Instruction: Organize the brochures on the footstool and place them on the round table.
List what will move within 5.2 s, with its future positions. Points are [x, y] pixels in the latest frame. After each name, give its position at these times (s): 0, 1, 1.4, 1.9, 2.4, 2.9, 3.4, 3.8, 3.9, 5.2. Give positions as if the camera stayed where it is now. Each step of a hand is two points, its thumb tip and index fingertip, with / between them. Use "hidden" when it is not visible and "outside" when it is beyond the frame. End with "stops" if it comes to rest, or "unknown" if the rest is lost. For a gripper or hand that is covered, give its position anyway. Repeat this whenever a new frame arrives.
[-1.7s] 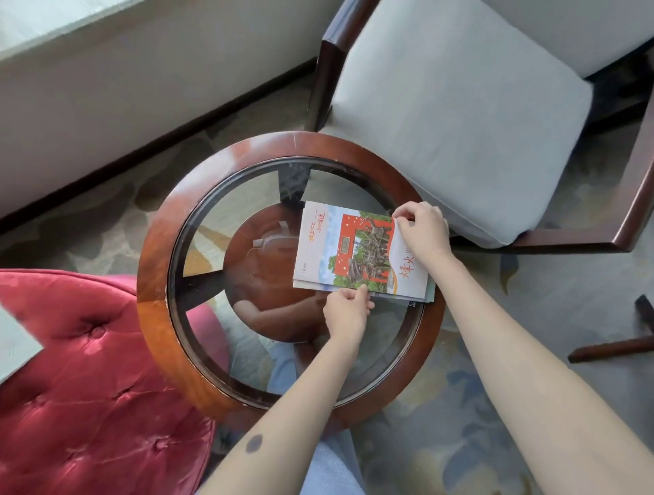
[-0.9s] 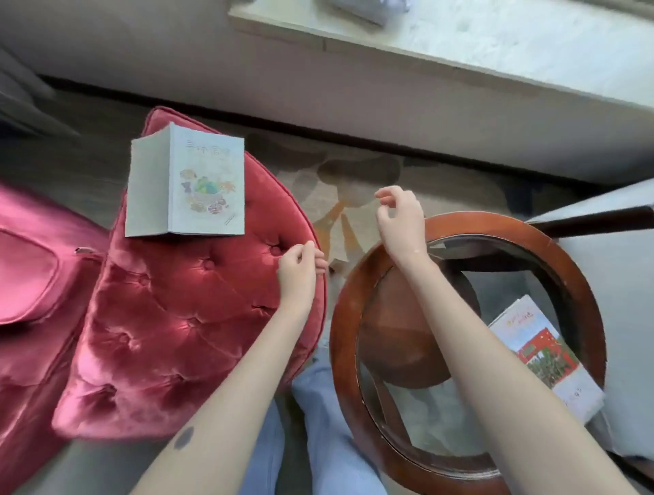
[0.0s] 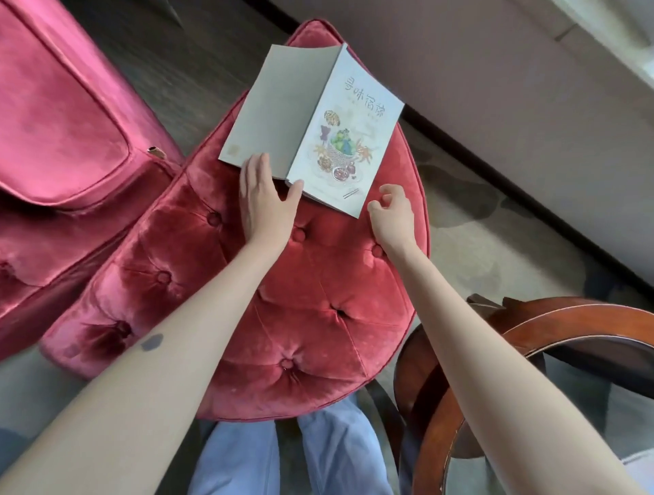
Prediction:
cream booklet with food illustration: [322, 135] [310, 194] [312, 238] [315, 237] [312, 244] [311, 245] [327, 265] [386, 253] [422, 263] [584, 478]
stack of red and white brochures: [640, 474] [640, 474] [640, 474] [640, 474] [640, 474] [640, 474] [640, 474] [640, 474] [640, 474] [588, 486]
left hand: [295, 180]/[261, 154] [268, 253]/[278, 240] [268, 296]/[276, 302] [316, 263]/[314, 228] [314, 270]/[292, 233] [286, 247]/[255, 225] [299, 260]/[298, 255] [358, 240]/[358, 235] [395, 245]/[397, 244] [576, 453]/[559, 440]
right hand: [376, 204]/[381, 187] [350, 231]/[349, 228] [340, 277]/[342, 274] [329, 257]/[339, 223] [321, 263]/[352, 233] [349, 252]/[356, 252] [371, 271]/[373, 267] [449, 266]/[449, 261] [491, 279]/[488, 273] outside/[642, 490]

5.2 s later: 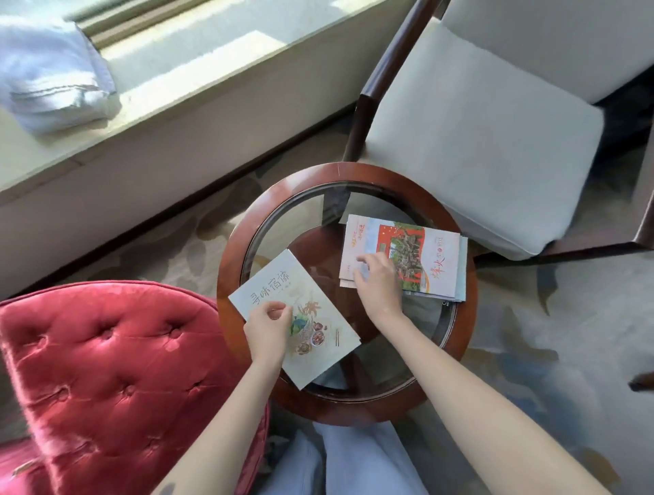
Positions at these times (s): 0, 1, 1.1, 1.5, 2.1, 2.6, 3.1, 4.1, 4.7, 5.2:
stack of red and white brochures: [404, 257] [391, 279] [389, 284] [379, 281] [378, 253] [384, 238] [375, 236] [309, 265] [300, 323] [300, 323]
left hand: [289, 305]/[287, 306] [381, 295]/[375, 294] [377, 296]/[370, 293] [368, 288]/[358, 285] [366, 262]/[368, 260] [356, 242]/[359, 232] [350, 241]/[357, 229] [280, 276]/[276, 272] [267, 337]/[269, 340] [266, 334]/[262, 339]
right hand: [359, 266]/[358, 258] [410, 259]/[425, 243] [408, 267]/[426, 253] [404, 272]/[424, 264] [408, 256]/[422, 237] [420, 247]/[426, 234] [422, 255]/[422, 234] [356, 246]/[352, 233] [328, 302]/[324, 293] [326, 299]/[325, 281]

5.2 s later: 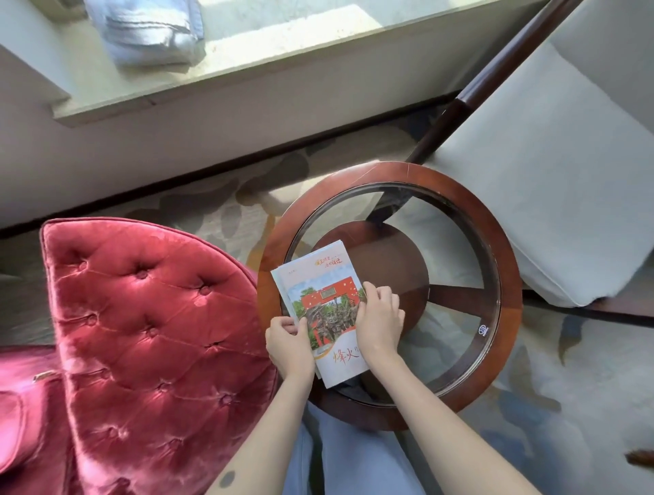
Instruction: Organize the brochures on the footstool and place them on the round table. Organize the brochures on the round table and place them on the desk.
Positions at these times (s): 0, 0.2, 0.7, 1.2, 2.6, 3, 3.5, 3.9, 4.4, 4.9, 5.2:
stack of red and white brochures: [326, 312] [326, 312] [333, 314] [348, 265] hidden hidden hidden hidden hidden outside outside
left hand: [299, 317]/[293, 321] [305, 315]/[284, 314] [308, 305]/[302, 312] [317, 256]/[314, 257] unknown
right hand: [365, 298]/[367, 280] [362, 298]/[367, 283] [363, 295]/[366, 287] [384, 246]/[391, 240] unknown

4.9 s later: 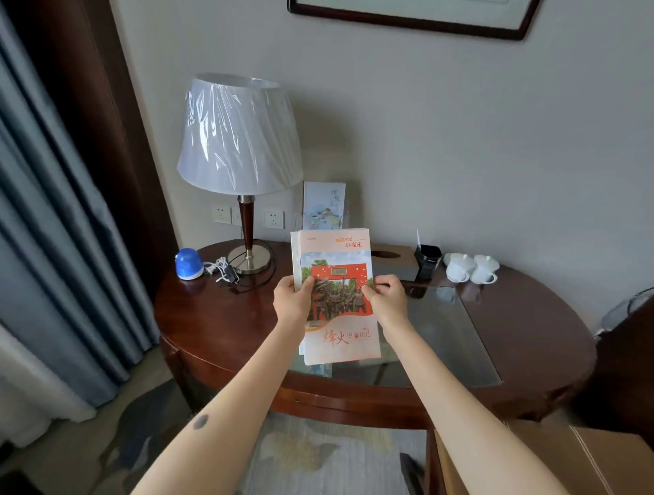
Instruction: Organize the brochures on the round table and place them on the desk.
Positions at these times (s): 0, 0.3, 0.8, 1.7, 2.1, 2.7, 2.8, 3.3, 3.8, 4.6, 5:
cream booklet with food illustration: hidden hidden hidden hidden hidden [299, 286] [299, 286] [299, 286] [299, 286] [317, 307] [316, 308]
stack of red and white brochures: [336, 296] [331, 282] [327, 281] [317, 308] [318, 306] [321, 311] [323, 312] [358, 317] [371, 318] stops
left hand: [310, 276]/[305, 281] [309, 267]/[307, 272] [313, 267]/[313, 271] [304, 295]/[295, 300] [302, 296]/[293, 295] [301, 297]/[299, 300] [304, 298]/[301, 300] [342, 302]/[342, 308] [356, 303]/[350, 304] [304, 296]/[293, 292] [298, 296]/[289, 293]
right hand: [363, 285]/[372, 281] [353, 275]/[360, 273] [346, 278]/[352, 280] [334, 303]/[336, 306] [337, 297]/[339, 300] [341, 304]/[335, 307] [343, 306]/[337, 308] [379, 312]/[374, 314] [391, 312]/[387, 314] [328, 294]/[340, 289] [332, 298]/[344, 292]

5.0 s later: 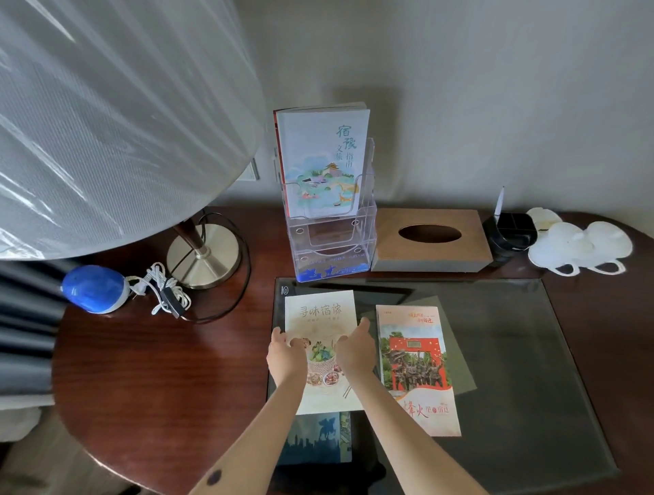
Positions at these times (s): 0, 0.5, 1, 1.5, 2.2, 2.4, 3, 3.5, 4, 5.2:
cream booklet with food illustration: [322, 350] [329, 335] [355, 227] [349, 147] [318, 161] [317, 171] [324, 197] stops
left hand: [290, 342]/[275, 326] [300, 314]/[303, 305] [326, 203]/[319, 196] [315, 130]/[307, 124] [285, 158]/[274, 152] [285, 167]/[273, 163] [285, 184]/[281, 181] [283, 187]/[281, 186] [330, 264]/[335, 260] [386, 343]/[387, 333]
right hand: [348, 338]/[366, 315] [361, 325]/[355, 328] [385, 219]/[384, 209] [384, 137]/[383, 129] [352, 148]/[351, 141] [351, 159]/[349, 154] [355, 183]/[361, 179] [357, 182]/[361, 180] [412, 233]/[415, 228] [444, 355]/[448, 344]

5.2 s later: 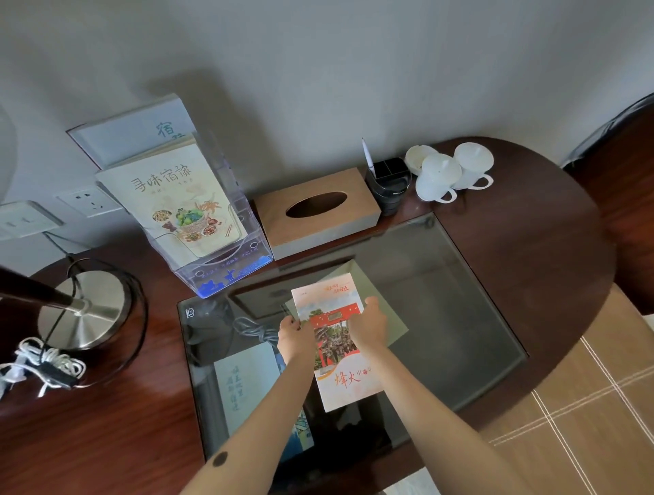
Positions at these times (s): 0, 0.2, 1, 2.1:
stack of red and white brochures: [336, 340] [336, 347] [160, 189] [166, 230]
left hand: [304, 327]/[305, 316] [303, 330]/[304, 323] [146, 200]/[138, 184] [154, 244]/[152, 236]
right hand: [361, 316]/[365, 303] [362, 321]/[355, 318] [232, 172]/[227, 163] [223, 214]/[226, 210]

